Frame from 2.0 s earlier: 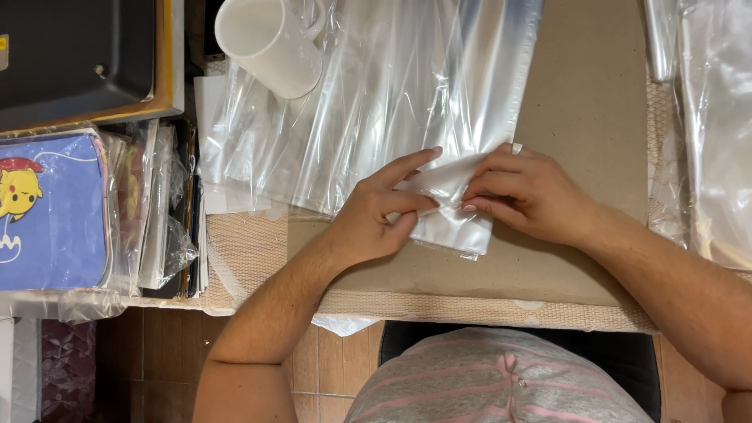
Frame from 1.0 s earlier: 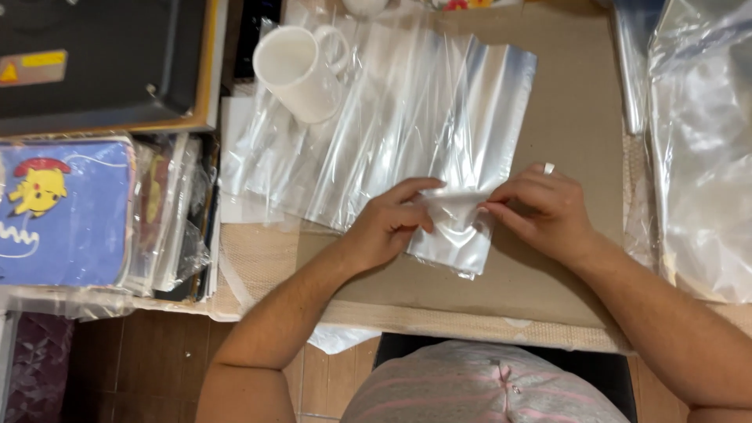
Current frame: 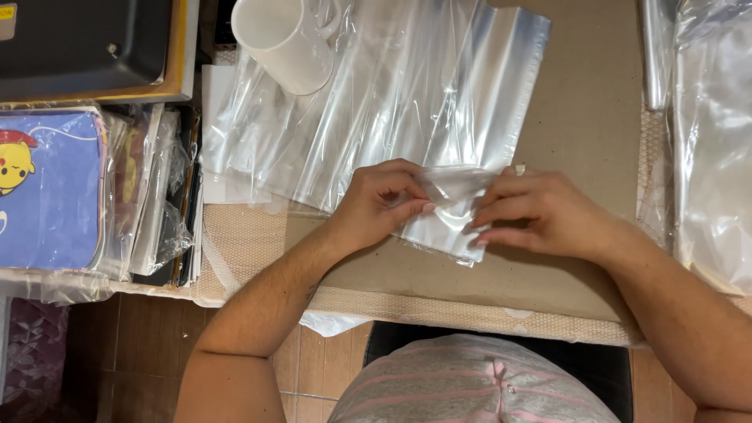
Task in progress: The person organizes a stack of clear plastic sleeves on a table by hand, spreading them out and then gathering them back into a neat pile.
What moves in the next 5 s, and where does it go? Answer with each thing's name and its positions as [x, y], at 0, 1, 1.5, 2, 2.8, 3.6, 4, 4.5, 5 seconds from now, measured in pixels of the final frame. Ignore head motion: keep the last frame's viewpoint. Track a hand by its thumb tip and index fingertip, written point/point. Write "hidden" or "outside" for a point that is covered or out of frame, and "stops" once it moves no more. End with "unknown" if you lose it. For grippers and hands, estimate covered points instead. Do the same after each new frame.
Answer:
left hand: [431, 203]/[429, 200] [423, 193]/[417, 194] [433, 226]/[438, 208] [428, 210]/[430, 206] [426, 213]/[443, 208] [411, 197]/[425, 211] [433, 221]/[443, 206] [432, 211]/[435, 210] [415, 195]/[426, 205]
right hand: [475, 241]/[467, 228] [473, 241]/[465, 226] [464, 215]/[462, 211] [470, 230]/[478, 202] [474, 205]/[473, 203] [479, 195]/[477, 188] [458, 237]/[459, 230] [468, 210]/[466, 200] [465, 236]/[469, 229]

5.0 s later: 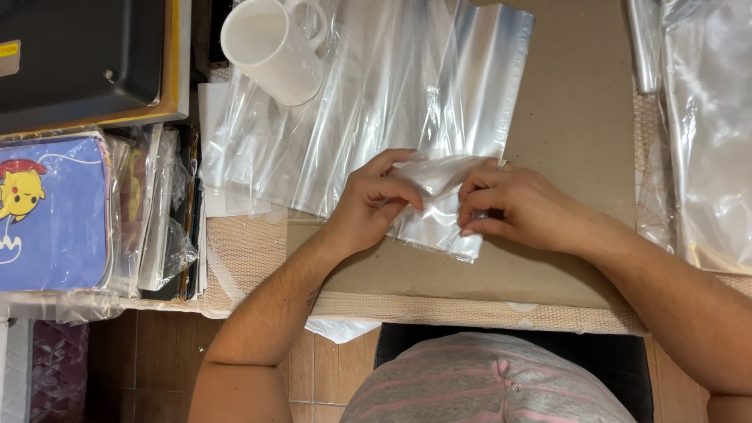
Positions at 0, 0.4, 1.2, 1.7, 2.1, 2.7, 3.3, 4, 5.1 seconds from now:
left hand: [409, 197]/[420, 206] [426, 215]/[431, 211] [419, 210]/[434, 207] [423, 209]/[426, 207] [419, 205]/[420, 204] [404, 200]/[430, 195] [424, 209]/[431, 206] [418, 196]/[413, 187] [423, 205]/[426, 203]
right hand: [462, 235]/[465, 227] [465, 201]/[463, 195] [459, 214]/[463, 213] [462, 219]/[459, 200] [474, 185]/[469, 187] [468, 246]/[468, 227] [470, 211]/[468, 181] [475, 216]/[469, 215] [472, 194]/[459, 190]

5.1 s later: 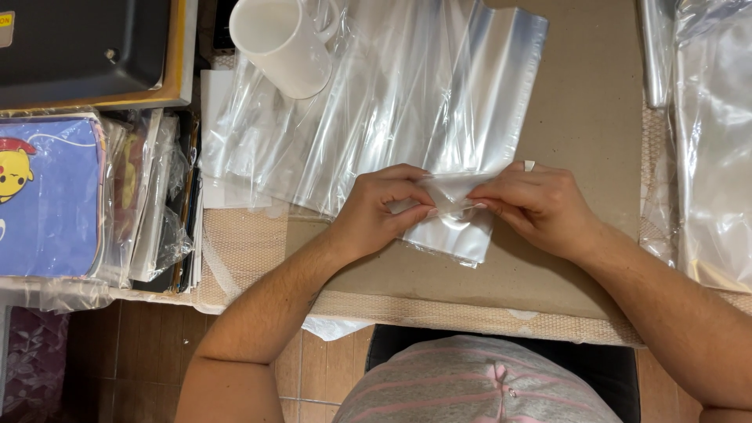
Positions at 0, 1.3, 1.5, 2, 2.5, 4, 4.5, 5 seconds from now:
left hand: [428, 207]/[432, 205] [434, 213]/[442, 212] [430, 208]/[433, 207] [422, 199]/[426, 197] [435, 210]/[439, 201] [433, 215]/[441, 212] [426, 194]/[425, 191] [422, 199]/[438, 197]
right hand: [479, 198]/[466, 193] [468, 209]/[466, 207] [475, 208]/[476, 192] [476, 203]/[475, 192] [460, 233]/[461, 228] [468, 205]/[468, 204] [474, 237]/[470, 218] [465, 219]/[464, 214]

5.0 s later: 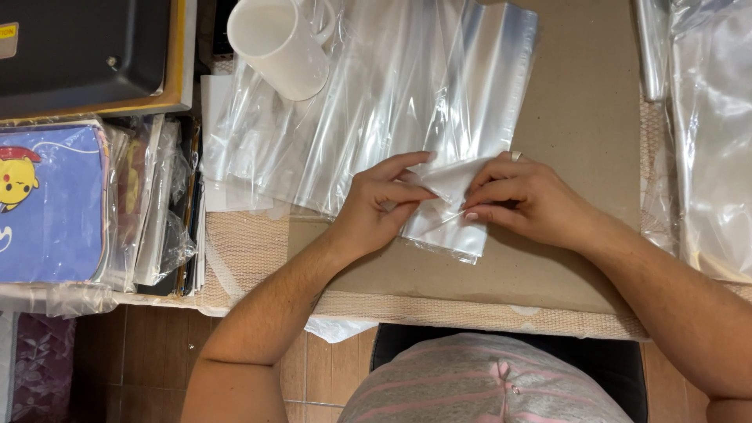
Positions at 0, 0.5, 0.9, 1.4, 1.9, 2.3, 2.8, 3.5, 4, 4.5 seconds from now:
left hand: [422, 196]/[437, 194] [429, 212]/[440, 211] [426, 193]/[429, 190] [419, 204]/[434, 209] [433, 205]/[435, 203] [417, 191]/[424, 192] [438, 222]/[443, 211] [415, 191]/[430, 211] [441, 232]/[437, 213] [418, 194]/[417, 191]
right hand: [466, 215]/[464, 211] [464, 202]/[463, 199] [474, 250]/[466, 217] [465, 217]/[461, 215] [466, 198]/[464, 191] [464, 244]/[462, 229] [465, 211]/[471, 208] [465, 242]/[467, 234] [458, 217]/[458, 215] [485, 234]/[474, 216]

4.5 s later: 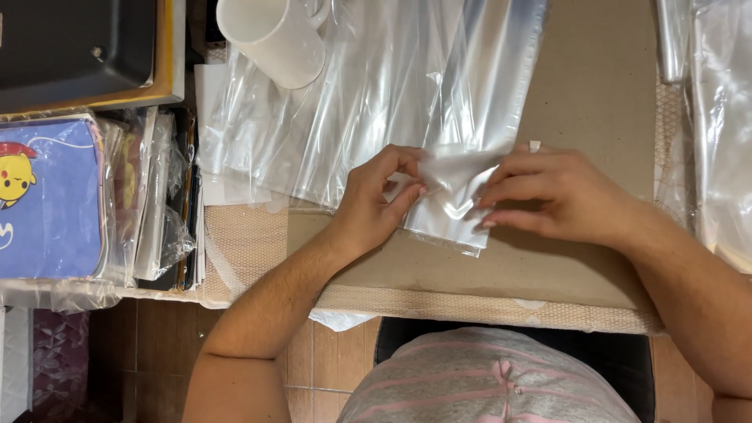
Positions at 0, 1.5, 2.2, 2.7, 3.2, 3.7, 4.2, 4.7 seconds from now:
left hand: [419, 186]/[418, 184] [431, 197]/[430, 192] [427, 186]/[420, 183] [427, 201]/[444, 195] [433, 199]/[430, 193] [421, 174]/[412, 185] [434, 191]/[440, 189] [423, 177]/[420, 174]
right hand: [489, 227]/[478, 209] [469, 200]/[474, 183] [471, 207]/[471, 198] [469, 192]/[471, 189] [469, 198]/[470, 170] [479, 194]/[490, 171] [476, 195]/[490, 182] [477, 201]/[474, 177]

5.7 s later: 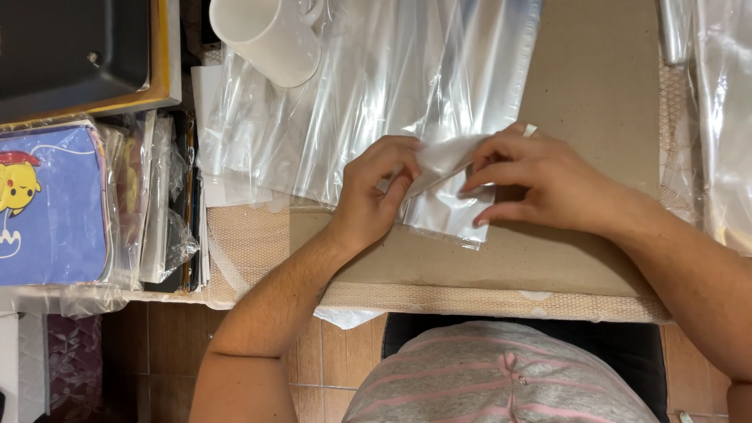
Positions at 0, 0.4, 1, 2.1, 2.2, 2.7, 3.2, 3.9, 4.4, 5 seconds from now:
left hand: [417, 167]/[419, 174] [449, 217]/[447, 199] [436, 193]/[443, 192] [440, 201]/[446, 195] [437, 190]/[442, 192] [426, 176]/[442, 192] [441, 196]/[441, 199] [438, 193]/[444, 195] [449, 227]/[443, 205] [438, 198]/[437, 198]
right hand: [470, 214]/[467, 190] [465, 195]/[467, 189] [477, 205]/[476, 178] [481, 182]/[482, 180] [480, 184]/[490, 182] [477, 222]/[469, 204] [475, 198]/[474, 184] [481, 227]/[463, 205] [478, 208]/[469, 196] [474, 190]/[472, 175]

